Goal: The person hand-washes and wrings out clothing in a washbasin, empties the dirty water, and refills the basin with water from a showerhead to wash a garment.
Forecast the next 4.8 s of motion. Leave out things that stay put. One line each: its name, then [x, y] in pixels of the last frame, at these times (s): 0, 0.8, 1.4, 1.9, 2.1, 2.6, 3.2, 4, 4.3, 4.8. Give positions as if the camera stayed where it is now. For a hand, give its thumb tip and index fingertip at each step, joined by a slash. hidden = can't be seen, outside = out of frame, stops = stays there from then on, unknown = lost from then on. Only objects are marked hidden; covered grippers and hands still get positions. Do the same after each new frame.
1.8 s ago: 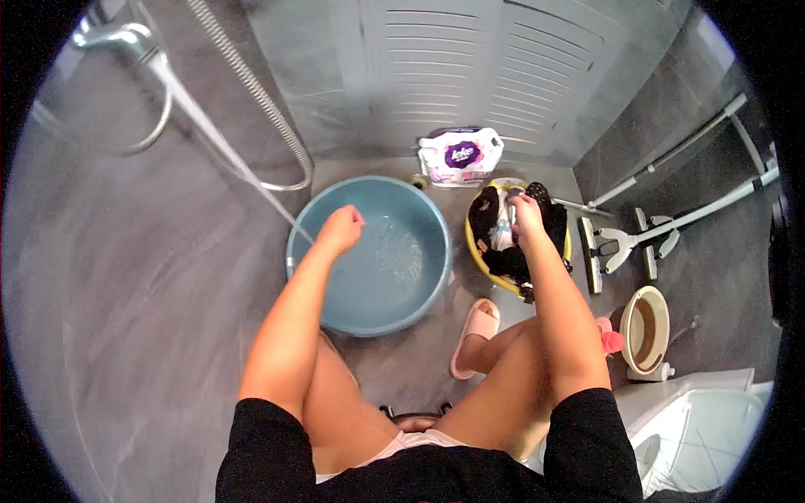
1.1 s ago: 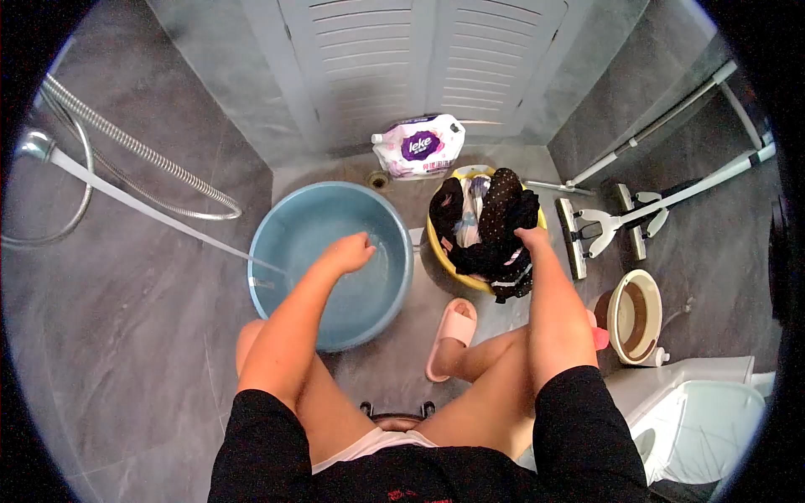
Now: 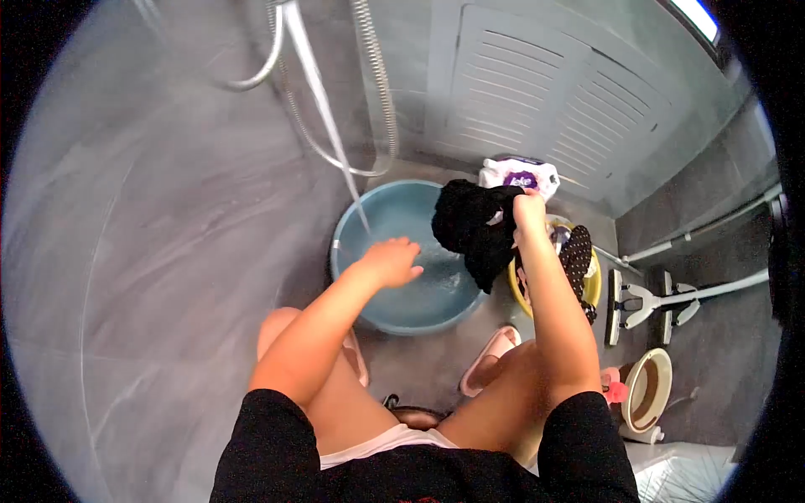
black garment with pink patch: [475, 226] [447, 229] [428, 243] [440, 230] [435, 234] [425, 253] [431, 247] [371, 231] stops
left hand: [418, 270]/[414, 252] [431, 248]/[424, 236] [408, 205]/[413, 211] [388, 211]/[389, 215] [389, 209]/[392, 210] [394, 201]/[405, 203] [381, 219]/[381, 213] [315, 191]/[324, 187] [320, 185]/[327, 182] [320, 192]/[333, 183]
right hand: [517, 199]/[513, 190] [491, 193]/[488, 191] [455, 238]/[455, 223] [510, 191]/[502, 186] [508, 191]/[497, 182] [451, 252]/[446, 224] [482, 203]/[477, 197] [419, 200]/[403, 183] [416, 210]/[404, 179] [404, 193]/[404, 177]

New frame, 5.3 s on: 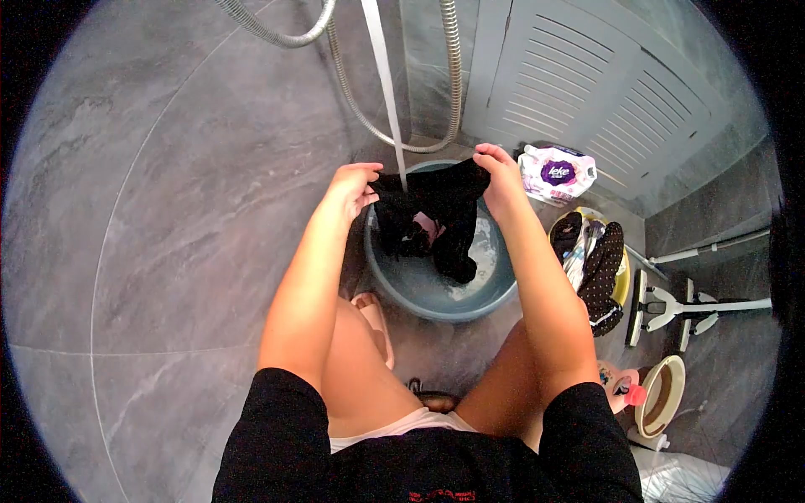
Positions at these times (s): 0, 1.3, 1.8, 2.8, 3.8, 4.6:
black garment with pink patch: [429, 213] [430, 218] [424, 201] [420, 203] [425, 205] [416, 224]
left hand: [376, 176]/[381, 166] [370, 158]/[384, 159] [363, 145]/[371, 137] [365, 155]/[370, 144] [368, 154]/[379, 146] [381, 161]/[393, 154]
right hand: [475, 156]/[477, 148] [479, 196]/[477, 177] [478, 179]/[484, 153] [470, 180]/[478, 157] [473, 172]/[482, 155] [422, 204]/[423, 193]

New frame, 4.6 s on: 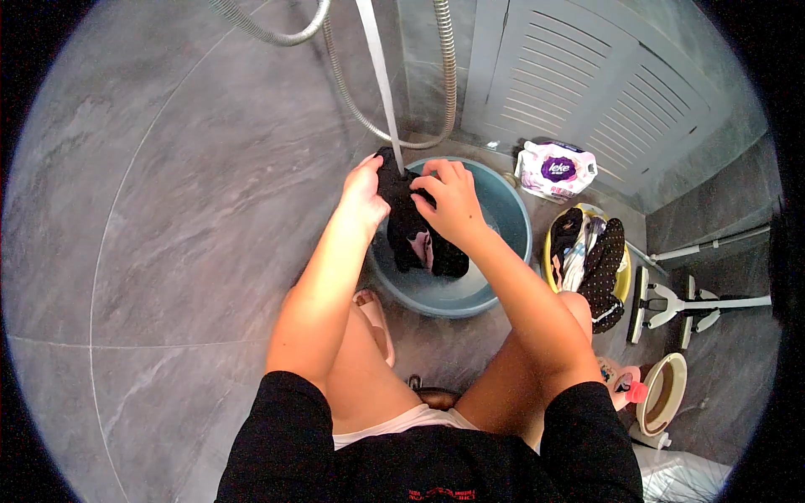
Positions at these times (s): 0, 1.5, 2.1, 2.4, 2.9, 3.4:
left hand: [378, 157]/[391, 150] [385, 156]/[396, 152] [397, 165]/[406, 162] [379, 160]/[392, 159] [375, 158]/[386, 160] [394, 160]/[406, 159]
right hand: [419, 199]/[420, 187] [436, 183]/[435, 174] [429, 212]/[422, 197] [442, 191]/[444, 188] [454, 180]/[452, 187] [452, 247]/[452, 246]

